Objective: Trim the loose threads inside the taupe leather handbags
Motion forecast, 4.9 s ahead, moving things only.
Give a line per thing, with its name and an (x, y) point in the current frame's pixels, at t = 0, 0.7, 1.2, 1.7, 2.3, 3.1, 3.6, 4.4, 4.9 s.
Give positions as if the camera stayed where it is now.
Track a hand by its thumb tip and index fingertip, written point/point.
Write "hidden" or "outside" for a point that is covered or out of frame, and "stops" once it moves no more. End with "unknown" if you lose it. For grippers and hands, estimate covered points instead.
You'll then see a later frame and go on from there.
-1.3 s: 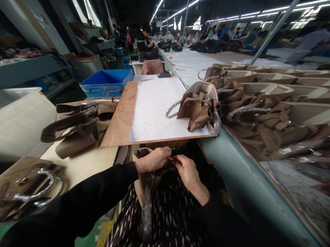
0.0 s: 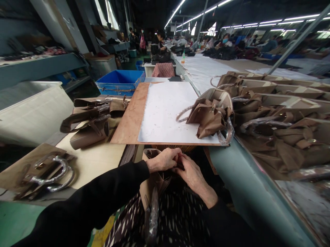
taupe leather handbag with plastic-wrapped handles: (160, 180) (171, 188) (172, 188) (156, 186) (163, 187) (163, 187) (161, 185) (157, 185) (158, 188)
left hand: (172, 164)/(180, 159) (144, 161)/(153, 157) (154, 161)/(161, 156) (140, 157)/(151, 155) (151, 159)/(158, 159) (150, 156)/(151, 159) (149, 156)/(148, 159) (145, 158)/(146, 160) (147, 163)/(148, 155)
right hand: (176, 169)/(174, 162) (188, 180)/(190, 181) (174, 168)/(171, 161) (156, 162)/(154, 164) (164, 163)/(164, 165) (158, 158)/(160, 160) (152, 154)/(153, 157) (150, 154)/(154, 158) (150, 157)/(148, 161)

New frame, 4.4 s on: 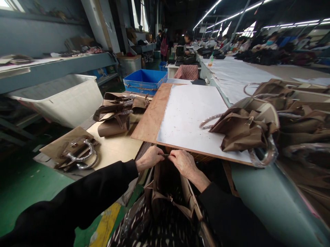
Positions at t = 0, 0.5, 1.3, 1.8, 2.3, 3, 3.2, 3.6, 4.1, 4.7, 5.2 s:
taupe leather handbag with plastic-wrapped handles: (172, 191) (174, 194) (203, 180) (173, 202) (174, 199) (174, 201) (175, 201) stops
left hand: (163, 159)/(163, 161) (165, 165)/(166, 156) (180, 156)/(180, 153) (158, 175)/(162, 170) (161, 167)/(162, 168) (168, 170)/(169, 172) (170, 171)/(171, 172) (180, 174)/(180, 176) (179, 169)/(182, 169) (184, 174)/(186, 176) (181, 181)/(183, 182)
right hand: (169, 157)/(171, 161) (169, 160)/(166, 163) (213, 144)/(214, 150) (194, 182)/(199, 191) (193, 181)/(198, 189) (189, 178)/(197, 187) (188, 175)/(197, 184) (188, 179)/(193, 186) (192, 186)/(190, 185) (190, 178)/(188, 180) (188, 177)/(185, 179)

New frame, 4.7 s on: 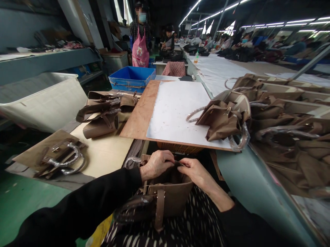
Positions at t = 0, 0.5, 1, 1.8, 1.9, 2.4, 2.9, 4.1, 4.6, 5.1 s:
left hand: (173, 165)/(175, 167) (171, 172)/(172, 173) (171, 165)/(171, 166) (170, 161)/(170, 163) (170, 161)/(169, 163) (165, 167)/(167, 160) (166, 161)/(162, 166) (167, 165)/(162, 168) (166, 164)/(163, 169) (157, 165)/(159, 167)
right hand: (178, 168)/(177, 170) (176, 167)/(174, 169) (178, 164)/(176, 168) (177, 163)/(178, 167) (176, 162)/(175, 166) (175, 165)/(175, 169) (175, 165)/(175, 170) (171, 165)/(176, 174) stops

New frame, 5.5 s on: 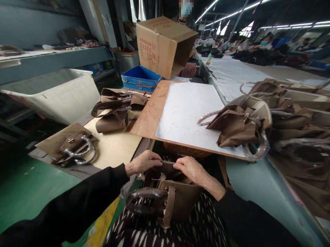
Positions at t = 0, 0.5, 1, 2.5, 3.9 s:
left hand: (162, 164)/(161, 166) (165, 164)/(165, 165) (166, 163)/(165, 165) (163, 163)/(165, 165) (173, 166)/(173, 169)
right hand: (174, 165)/(179, 173) (168, 163)/(170, 170) (168, 163)/(171, 171) (179, 167)/(184, 175) (180, 169)/(180, 173)

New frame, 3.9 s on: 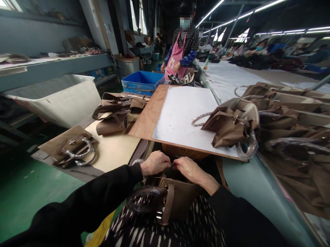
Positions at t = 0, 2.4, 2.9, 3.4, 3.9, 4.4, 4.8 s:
taupe leather handbag with plastic-wrapped handles: (171, 189) (167, 180) (164, 183) (153, 178) (153, 179) (167, 183) (168, 181)
left hand: (169, 165)/(168, 168) (144, 163)/(153, 158) (143, 162)/(152, 160) (134, 161)/(144, 158) (141, 155)/(148, 157) (150, 159)/(156, 163) (151, 159)/(157, 161)
right hand: (175, 168)/(175, 172) (190, 191)/(187, 191) (187, 172)/(187, 152) (173, 173)/(174, 175) (179, 178)/(182, 184) (191, 175)/(189, 172) (191, 171)/(188, 170)

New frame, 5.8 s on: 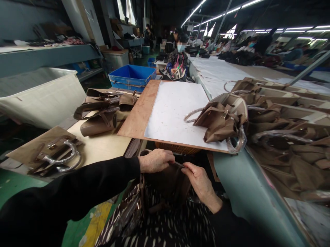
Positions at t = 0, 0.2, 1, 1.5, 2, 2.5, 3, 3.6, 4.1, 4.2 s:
left hand: (167, 164)/(172, 166) (165, 166)/(166, 167) (164, 162)/(163, 167) (164, 159)/(164, 161) (163, 158)/(164, 160) (163, 158)/(165, 157) (167, 159)/(171, 159) (167, 160)/(172, 161) (162, 166)/(167, 152) (153, 165)/(160, 150)
right hand: (183, 168)/(181, 170) (183, 168)/(180, 171) (179, 166)/(180, 166) (179, 163)/(180, 169) (177, 161)/(174, 161) (174, 160)/(171, 162) (183, 163)/(182, 163) (185, 166)/(183, 167) (174, 162)/(173, 164) (173, 163)/(173, 166)

